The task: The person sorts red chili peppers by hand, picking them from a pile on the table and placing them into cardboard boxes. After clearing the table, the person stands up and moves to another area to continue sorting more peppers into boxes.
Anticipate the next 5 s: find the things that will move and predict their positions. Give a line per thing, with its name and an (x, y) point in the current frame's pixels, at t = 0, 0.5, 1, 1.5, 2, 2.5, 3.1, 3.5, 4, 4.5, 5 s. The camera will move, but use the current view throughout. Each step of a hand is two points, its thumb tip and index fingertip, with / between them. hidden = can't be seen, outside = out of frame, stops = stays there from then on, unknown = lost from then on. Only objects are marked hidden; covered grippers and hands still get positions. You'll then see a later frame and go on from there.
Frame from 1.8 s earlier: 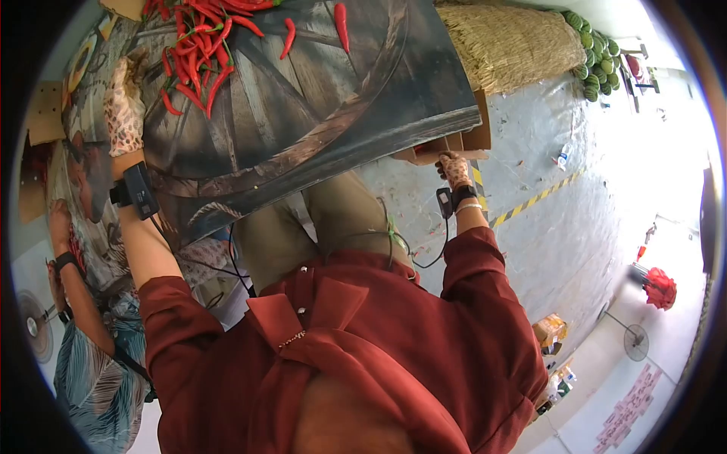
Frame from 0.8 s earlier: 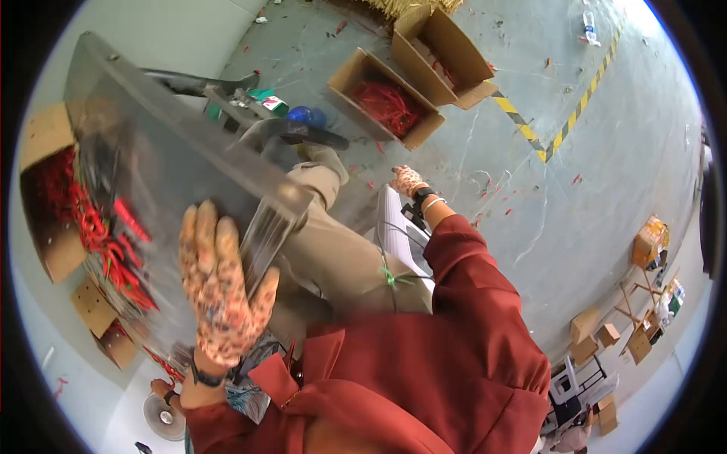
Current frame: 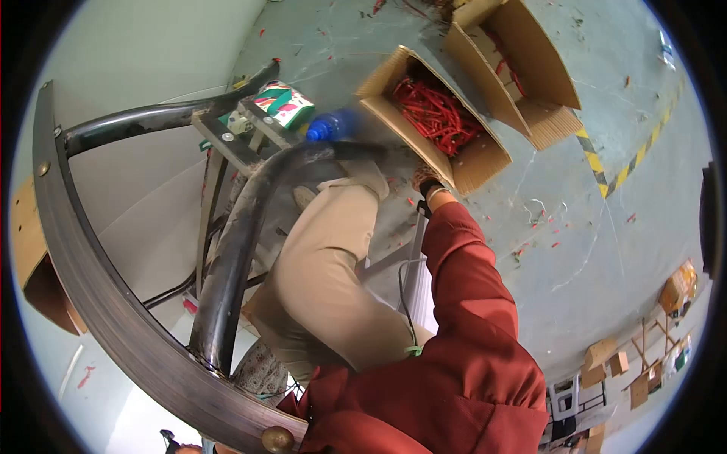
handful of red chili peppers: hidden hidden hidden hidden hidden hidden (119, 315) (105, 326) (109, 297) (101, 298) (118, 337)
left hand: (253, 410)/(210, 384) (261, 422)/(219, 397) (266, 418)/(216, 417) (155, 402)/(145, 389) (132, 313)/(128, 308) (137, 297)/(126, 294) (129, 308)/(120, 301) (128, 311)/(120, 304) (128, 315)/(119, 308) stops
right hand: (415, 176)/(418, 166) (401, 196)/(400, 180) (409, 209)/(404, 171) outside (147, 363)/(140, 351) (125, 353)/(117, 344) (129, 324)/(113, 305) (119, 333)/(105, 312) (125, 308)/(95, 286) (114, 308)/(100, 289) (134, 347)/(123, 323)

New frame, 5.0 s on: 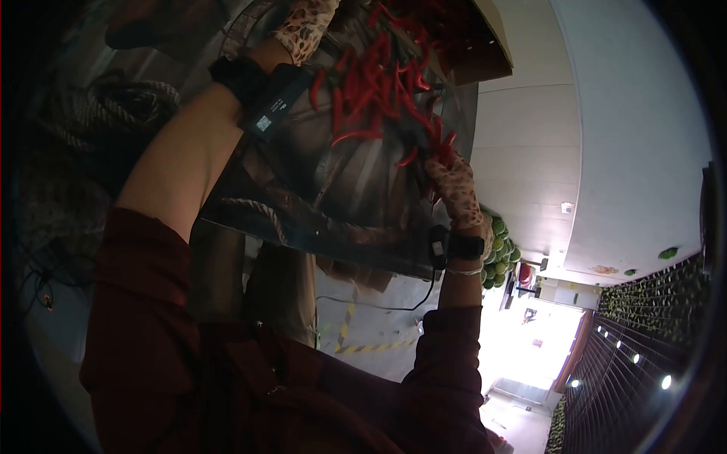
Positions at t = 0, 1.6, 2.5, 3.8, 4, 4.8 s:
handful of red chili peppers: (441, 148) (430, 311) hidden hidden hidden hidden
heap of red chili peppers: (420, 17) hidden hidden (405, 11) (400, 10) (403, 6)
left hand: (335, 12)/outside (319, 9)/outside outside (319, 14)/(340, 2) (325, 16)/(342, 2) (338, 8)/outside
right hand: (428, 158)/(429, 146) (424, 304)/(425, 300) (411, 272)/(407, 271) (425, 10)/(447, 3) (426, 7)/outside (422, 28)/outside

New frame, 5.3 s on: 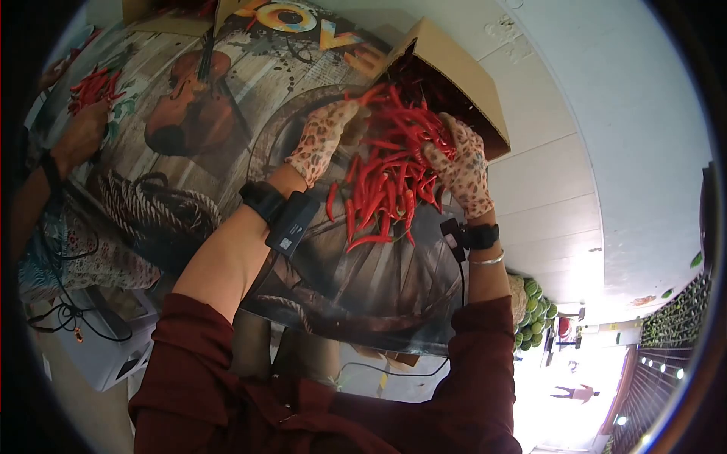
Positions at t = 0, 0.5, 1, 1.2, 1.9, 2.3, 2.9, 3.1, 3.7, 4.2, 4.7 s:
heap of red chili peppers: (409, 123) (403, 126) (404, 136) (411, 145) stops
red chili pepper with green stem: hidden hidden hidden hidden (467, 188) (476, 199) (482, 217) stops
left hand: (349, 116)/(361, 113) (348, 112)/(358, 111) (351, 105)/(362, 111) (351, 107)/(363, 111) (353, 107)/(365, 112) (351, 107)/(363, 108) (342, 111)/(350, 108) (325, 115)/(332, 113) (267, 280)/(267, 265) stops
right hand: (426, 150)/(448, 114) (429, 125)/(440, 120) (428, 163)/(440, 146) (466, 180)/(475, 161) (457, 189)/(465, 192) (480, 214)/(469, 201) (479, 220)/(472, 208) (479, 221)/(471, 209) (465, 224)/(467, 206) (459, 221)/(465, 203) (475, 220)/(465, 205)

